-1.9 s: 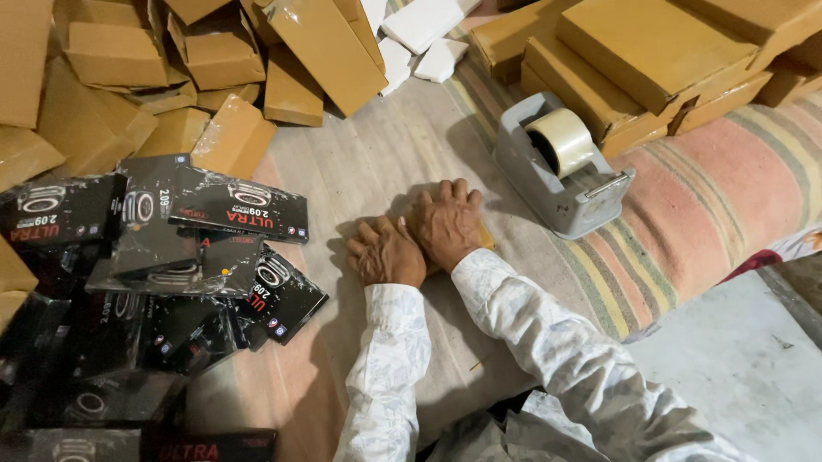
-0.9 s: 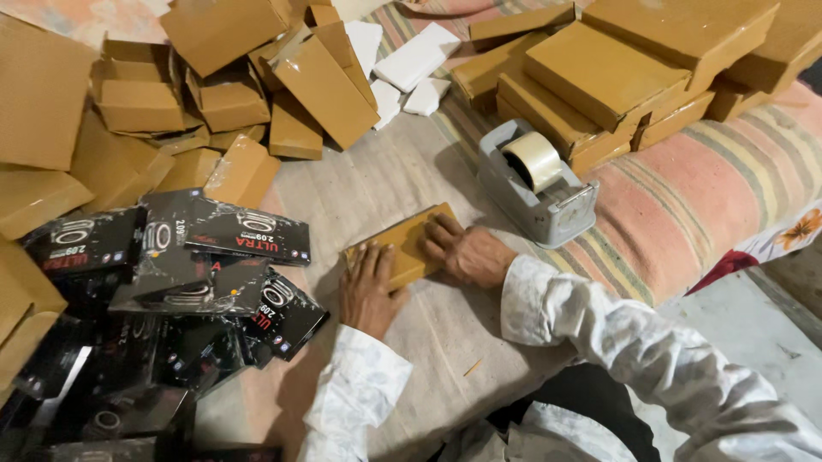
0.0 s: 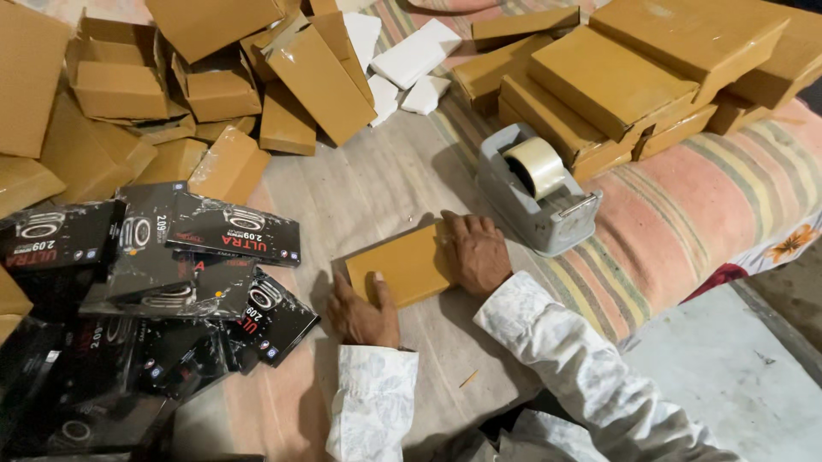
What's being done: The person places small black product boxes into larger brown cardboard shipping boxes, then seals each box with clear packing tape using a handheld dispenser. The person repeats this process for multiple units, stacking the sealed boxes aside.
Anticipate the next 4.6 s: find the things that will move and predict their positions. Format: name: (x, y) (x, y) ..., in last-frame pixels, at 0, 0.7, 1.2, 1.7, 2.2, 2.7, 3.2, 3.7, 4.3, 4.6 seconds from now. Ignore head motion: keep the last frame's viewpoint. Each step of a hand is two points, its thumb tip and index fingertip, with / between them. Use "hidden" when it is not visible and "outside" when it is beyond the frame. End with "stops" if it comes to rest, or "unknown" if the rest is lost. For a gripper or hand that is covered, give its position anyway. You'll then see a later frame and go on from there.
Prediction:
small brown cardboard box: (405, 266) (423, 114) (490, 61) stops
black ULTRA product box: (234, 228) (234, 228) (234, 228) (244, 224) (372, 262) (368, 252) (387, 260) stops
small brown cardboard box: (319, 83) (319, 83) (319, 83) (319, 83) (319, 83) (309, 80) (353, 236) (398, 306) (413, 321) (433, 323)
left hand: (377, 277)/(335, 268) (372, 267)/(381, 270) (364, 276)/(364, 271) (283, 229)/(278, 241) (357, 278)/(369, 297) (354, 274)/(363, 288) (325, 282)/(283, 269) (358, 296)/(352, 289) (361, 314)/(349, 304) (378, 322)/(382, 300)
right hand: (443, 239)/(447, 210) (451, 152)/(441, 154) (406, 251)/(399, 252) (404, 267)/(394, 262) (366, 158)/(378, 119) (336, 107)/(350, 94) (373, 295)/(372, 269) (425, 307)/(434, 255) (432, 330)/(452, 240) (478, 302)/(459, 267)

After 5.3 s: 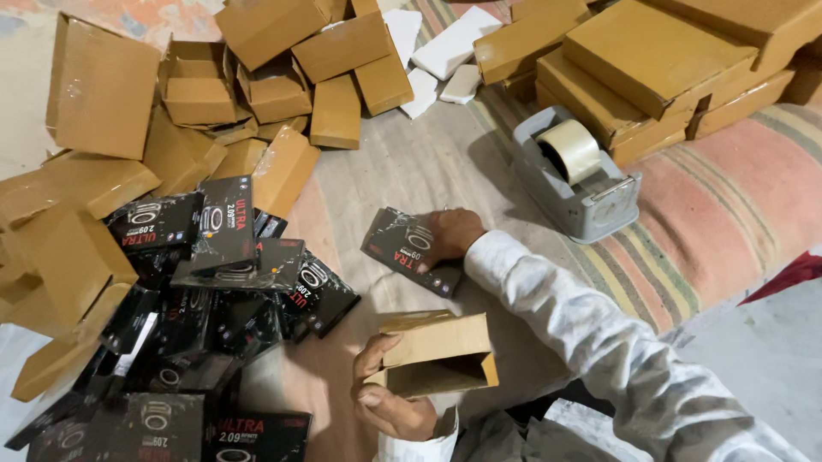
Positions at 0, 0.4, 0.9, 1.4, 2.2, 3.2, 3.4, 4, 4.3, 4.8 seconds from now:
black ULTRA product box: (415, 250) (532, 125) (483, 225) (399, 285) (409, 254) (441, 272) hidden hidden hidden hidden
small brown cardboard box: (434, 355) (432, 297) (427, 307) (394, 290) (407, 283) (429, 278) (433, 277) (437, 276) (430, 258) (451, 284)
left hand: (364, 392)/(392, 340) (364, 310)/(400, 273) (362, 273)/(406, 247) (323, 283)/(369, 251) (370, 265)/(354, 239) (389, 271)/(395, 264) (391, 268)/(403, 270) (399, 275)/(409, 270) (480, 273)/(403, 238) (533, 261)/(508, 229)
right hand: (424, 268)/(437, 228) (541, 181)/(533, 155) (491, 273)/(485, 225) (441, 312)/(458, 228) (439, 240)/(429, 206) (487, 250)/(483, 252) (489, 245)/(486, 249) (478, 261)/(478, 243) (458, 259)/(457, 230) (568, 266)/(570, 243)

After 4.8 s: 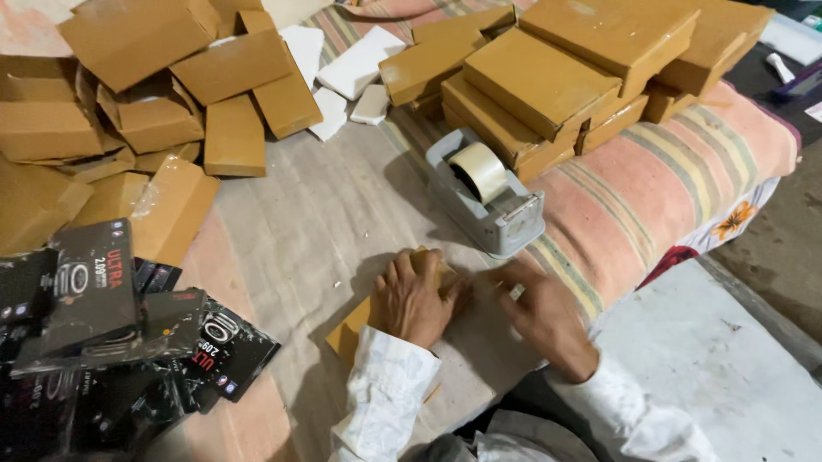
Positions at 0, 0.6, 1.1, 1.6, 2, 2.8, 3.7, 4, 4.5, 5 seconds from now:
small brown cardboard box: (383, 321) (387, 316) (388, 314) (395, 305) (396, 304) (381, 345) (349, 326) (351, 342) (353, 343) (345, 339)
strip of clear tape: hidden hidden (523, 205) (529, 214) (531, 222) (472, 292) (377, 225) (379, 227) (373, 240) (370, 243)
left hand: (462, 283)/(435, 252) (474, 291)/(465, 255) (477, 288)/(452, 259) (482, 280)/(457, 254) (481, 278)/(458, 246) (444, 362)/(399, 273) (408, 310)/(278, 306) (335, 338)/(291, 306) (303, 306)/(299, 317) (298, 321)/(272, 320)
right hand: (497, 288)/(495, 263) (499, 190)/(516, 195) (530, 202)/(537, 224) (533, 218)/(537, 230) (533, 223)/(533, 234) (488, 287)/(481, 297) (378, 263)/(383, 234) (383, 247)/(392, 213) (379, 255)/(384, 226) (371, 271)/(379, 237)

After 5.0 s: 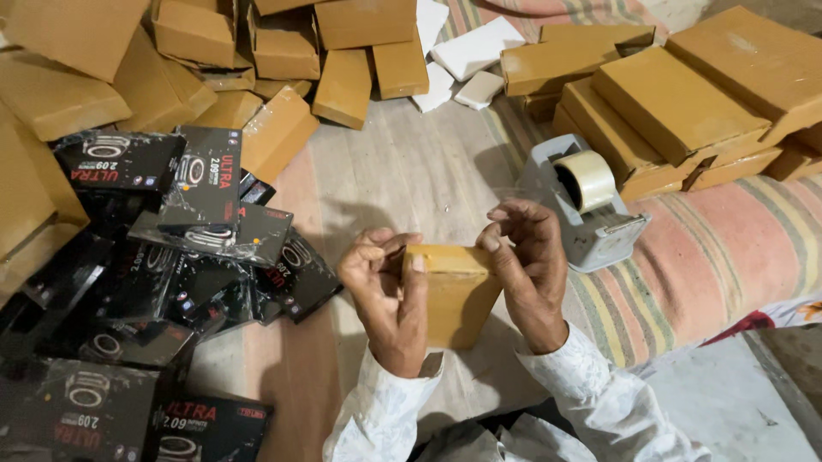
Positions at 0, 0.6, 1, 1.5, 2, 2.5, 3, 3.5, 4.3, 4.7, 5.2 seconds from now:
small brown cardboard box: (452, 295) (433, 256) (460, 267) (472, 271) (462, 260) (481, 387) (491, 418) (485, 424) (424, 267) (434, 260) (435, 266)
strip of clear tape: (496, 214) (515, 250) (483, 285) (499, 282) (478, 273) (464, 317) (475, 351) hidden hidden hidden hidden
left hand: (417, 264)/(396, 256) (436, 282)/(404, 276) (479, 296)/(466, 297) (488, 299)/(475, 301) (463, 277)/(430, 250) (472, 334)/(463, 303) (486, 377)/(472, 336) (482, 351)/(447, 348) (392, 259)/(371, 258) (419, 246)/(408, 234) (426, 245)/(412, 243)
right hand: (489, 240)/(505, 211) (535, 250)/(517, 261) (501, 279)/(506, 299) (498, 291)/(508, 300) (508, 286)/(509, 217) (487, 337)/(478, 302) (478, 332)/(493, 334) (461, 393)/(471, 324) (441, 252)/(474, 219) (441, 249)/(447, 216) (434, 250)/(449, 232)

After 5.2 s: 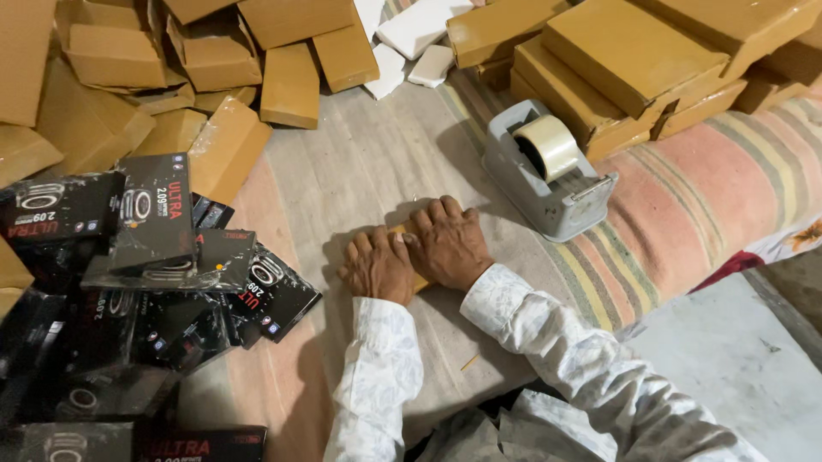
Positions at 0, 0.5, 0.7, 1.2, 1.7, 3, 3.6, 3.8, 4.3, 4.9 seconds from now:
small brown cardboard box: (411, 257) (411, 253) (413, 255) (412, 258) (397, 258) (407, 261) (412, 257) (415, 268) (411, 272) (416, 291)
left hand: (398, 236)/(384, 236) (397, 239)/(377, 235) (392, 236)/(379, 233) (403, 235)/(375, 239) (412, 288)/(372, 265) (410, 252)/(378, 239) (405, 289)/(375, 237) (406, 240)/(381, 236) (384, 259)/(344, 247) (419, 272)/(409, 242)
right hand: (406, 241)/(419, 220) (431, 236)/(429, 207) (435, 232)/(432, 211) (414, 226)/(434, 197) (445, 277)/(446, 236) (420, 247)/(435, 206) (449, 285)/(424, 236) (408, 229)/(421, 216) (454, 223)/(456, 215) (433, 250)/(463, 198)

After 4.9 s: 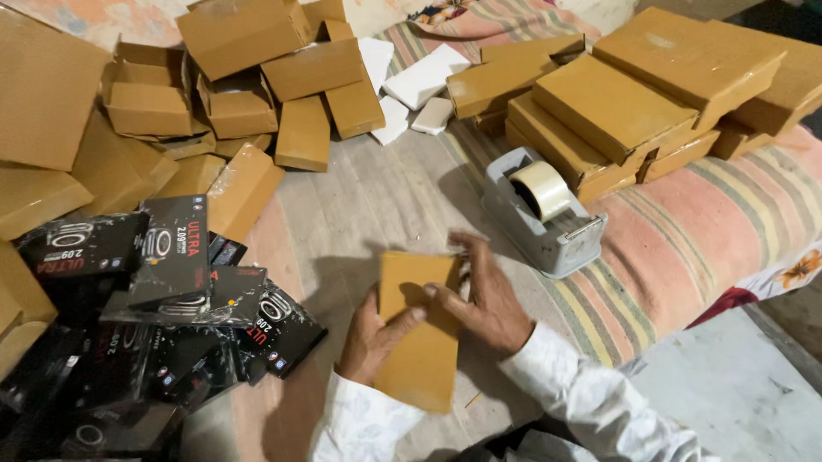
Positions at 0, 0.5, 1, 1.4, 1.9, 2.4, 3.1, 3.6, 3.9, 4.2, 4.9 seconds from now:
small brown cardboard box: (417, 330) (419, 309) (422, 306) (419, 314) (438, 94) (533, 56) stops
small brown cardboard box: (302, 132) (302, 132) (302, 132) (302, 132) (302, 132) (302, 132) (302, 132) (301, 133) (314, 146) (334, 233) (388, 345)
left hand: (421, 311)/(410, 283) (409, 286)/(375, 285) (397, 294)/(373, 295) (357, 301)/(355, 289) (370, 306)/(369, 299) (377, 306)/(369, 301) (310, 254)/(305, 249) (299, 158)/(308, 168) (317, 173)/(323, 178) (353, 274)/(351, 275) (395, 397)/(388, 382)
right hand: (433, 290)/(461, 241) (430, 265)/(450, 249) (439, 279)/(442, 256) (447, 264)/(449, 250) (469, 110)/(468, 116) (402, 213)/(396, 209) (385, 288)/(380, 278) (387, 287)/(385, 280) (392, 265)/(389, 261) (403, 250)/(403, 239) (409, 267)/(413, 255)

